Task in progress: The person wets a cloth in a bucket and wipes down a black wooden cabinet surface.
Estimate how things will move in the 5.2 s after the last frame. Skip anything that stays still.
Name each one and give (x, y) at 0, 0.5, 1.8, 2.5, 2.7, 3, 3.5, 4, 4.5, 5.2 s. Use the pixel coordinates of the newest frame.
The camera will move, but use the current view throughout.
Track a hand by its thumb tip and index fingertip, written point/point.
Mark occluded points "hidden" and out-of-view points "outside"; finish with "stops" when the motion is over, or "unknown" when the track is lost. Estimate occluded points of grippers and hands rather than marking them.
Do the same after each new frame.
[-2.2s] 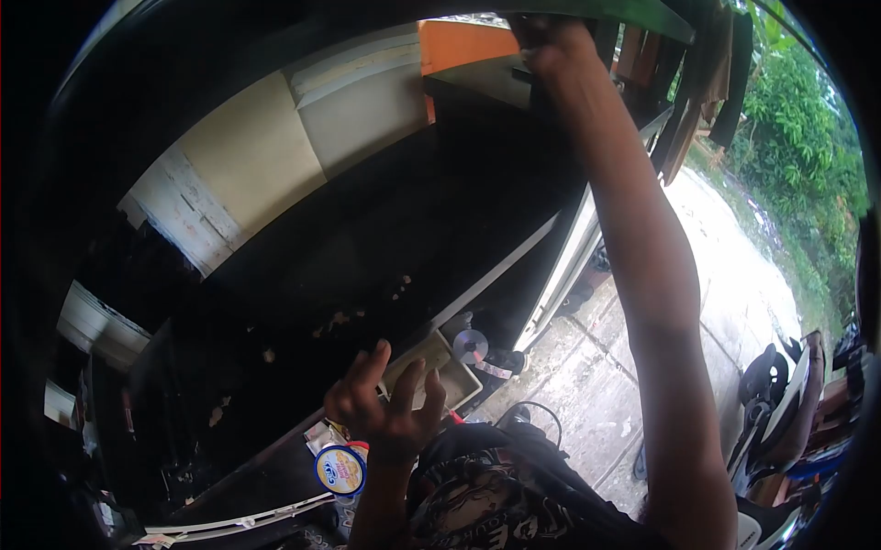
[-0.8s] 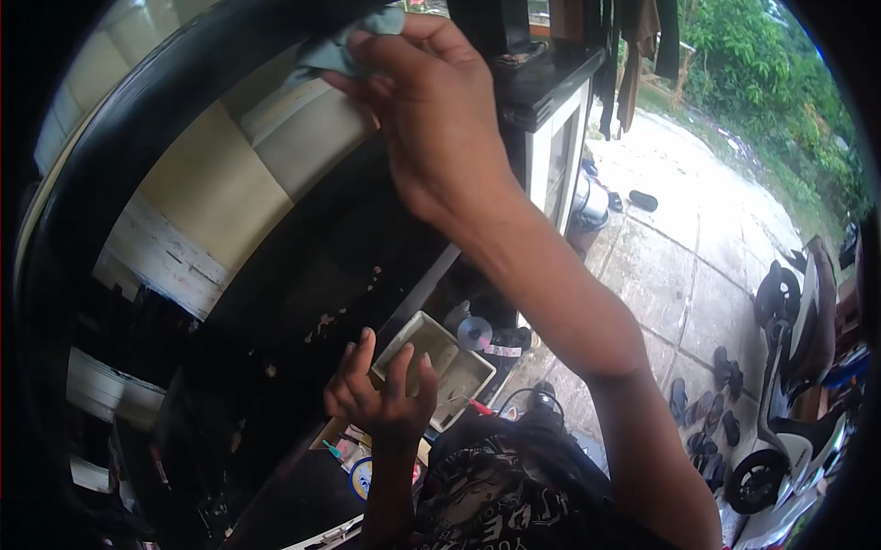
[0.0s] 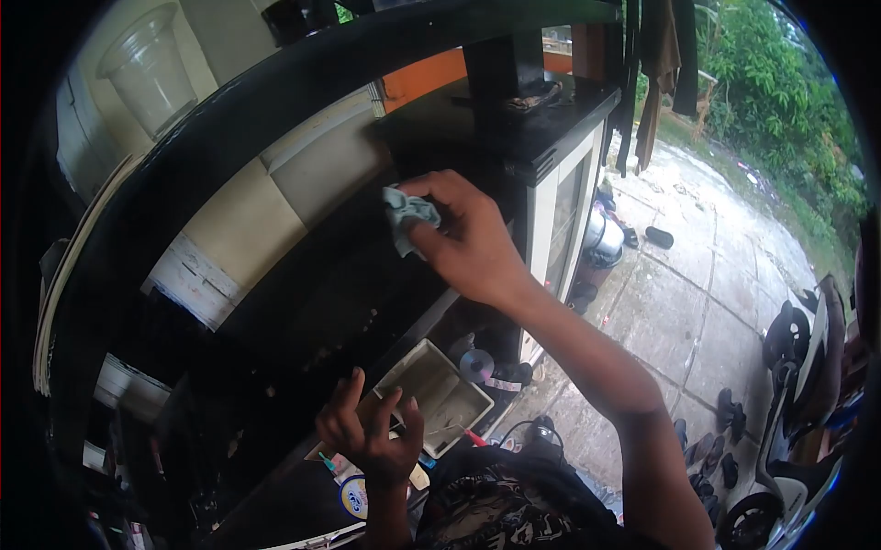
small light blue cloth: (410, 217) (510, 104) hidden hidden (446, 141) (571, 97) (606, 86) (571, 84) (557, 93) (493, 154)
left hand: (405, 401)/(394, 397) (404, 410)/(390, 400) (405, 393)/(391, 387) (396, 384)/(386, 379) (397, 391)/(385, 386) (394, 381)/(381, 377) (544, 244)/(516, 213) (545, 205)/(523, 155) (552, 199)/(527, 159) (505, 276)/(472, 234)
right hand: (416, 225)/(400, 195) (524, 103)/(495, 89) (367, 148)/(360, 141) (420, 144)/(423, 140) (472, 161)/(475, 162) (585, 105)/(572, 102) (622, 93)/(608, 88) (579, 83)/(579, 89) (574, 98)/(567, 99) (537, 175)/(500, 151)

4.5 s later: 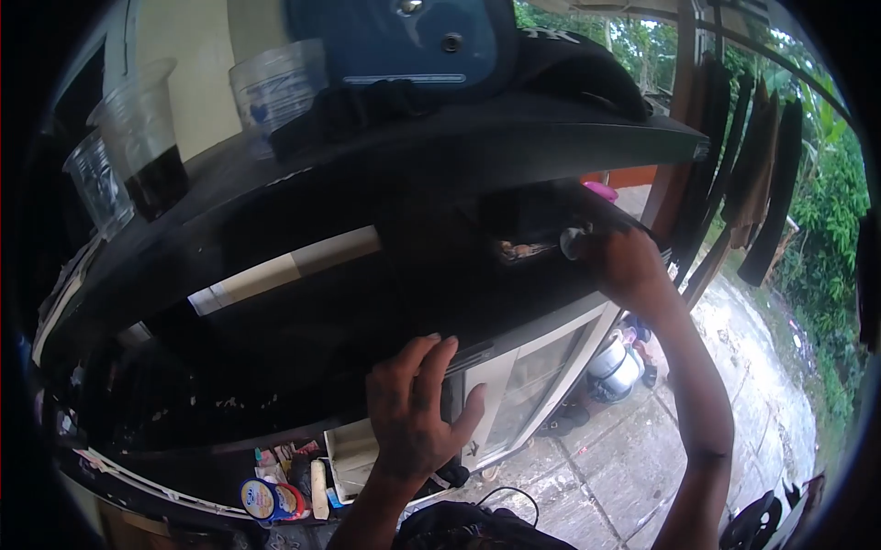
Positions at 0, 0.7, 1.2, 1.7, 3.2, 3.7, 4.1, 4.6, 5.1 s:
small light blue cloth: (573, 243) (405, 327) (361, 380) (326, 293) hidden (282, 365) (276, 342) (271, 318) (282, 377)
left hand: (470, 392)/(447, 345) (378, 440)/(359, 391) (273, 444)/(255, 402) (244, 441)/(227, 406) (247, 447)/(229, 405) (249, 443)/(230, 404) (248, 443)/(230, 406) (243, 440)/(228, 437) (247, 454)/(229, 439)
right hand: (592, 256)/(583, 254) (442, 373)/(406, 331) (385, 417)/(356, 386) (305, 313)/(332, 298) (396, 320)/(399, 320) (304, 390)/(283, 375) (294, 305)/(306, 292) (286, 350)/(278, 332) (285, 417)/(296, 381)

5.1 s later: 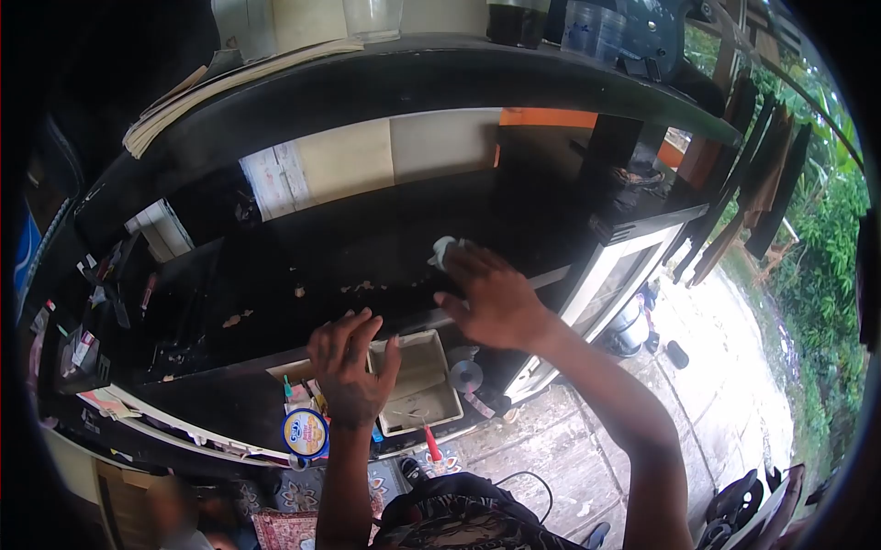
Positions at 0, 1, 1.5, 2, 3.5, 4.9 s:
small light blue cloth: (445, 253) (378, 224) (327, 211) (513, 211) (364, 294) (373, 264)
left hand: (389, 341)/(376, 323) (283, 321)/(266, 299) (323, 356)/(286, 299) (321, 361)/(291, 303) (315, 349)/(292, 305) (317, 354)/(297, 306)
right hand: (448, 292)/(454, 259) (366, 250)/(393, 228) (318, 232)/(335, 217) (494, 218)/(518, 224) (343, 349)/(363, 308) (386, 293)/(390, 265)

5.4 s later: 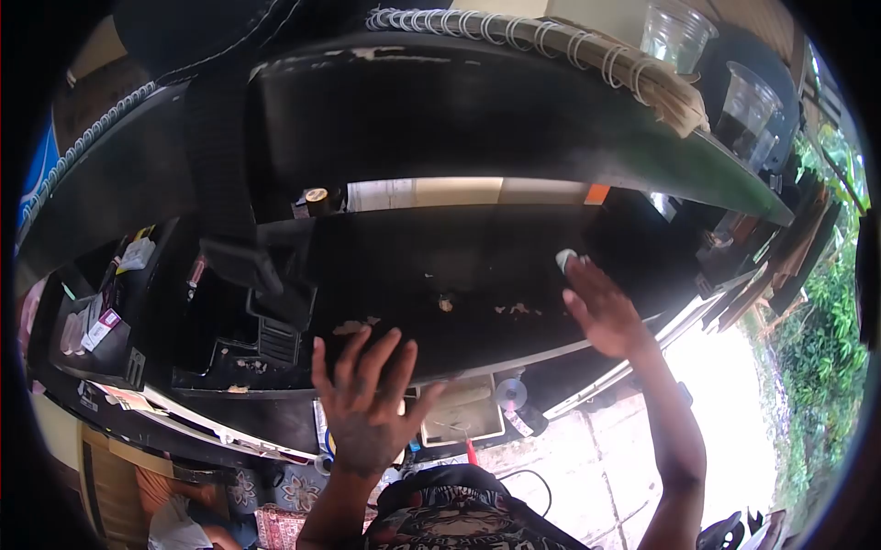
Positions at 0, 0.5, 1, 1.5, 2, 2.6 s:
small light blue cloth: (566, 260) (502, 295) (408, 343) (624, 364) (612, 343) (592, 344)
left hand: (430, 388)/(408, 350) (403, 393)/(388, 367) (404, 398)/(387, 368) (412, 389)/(394, 364) (518, 357)/(525, 327) (551, 344)/(534, 308)
right hand: (564, 298)/(571, 267) (370, 231)/(385, 207) (440, 393)/(415, 352) (631, 377)/(626, 363) (614, 341)/(606, 329) (594, 345)/(585, 334)

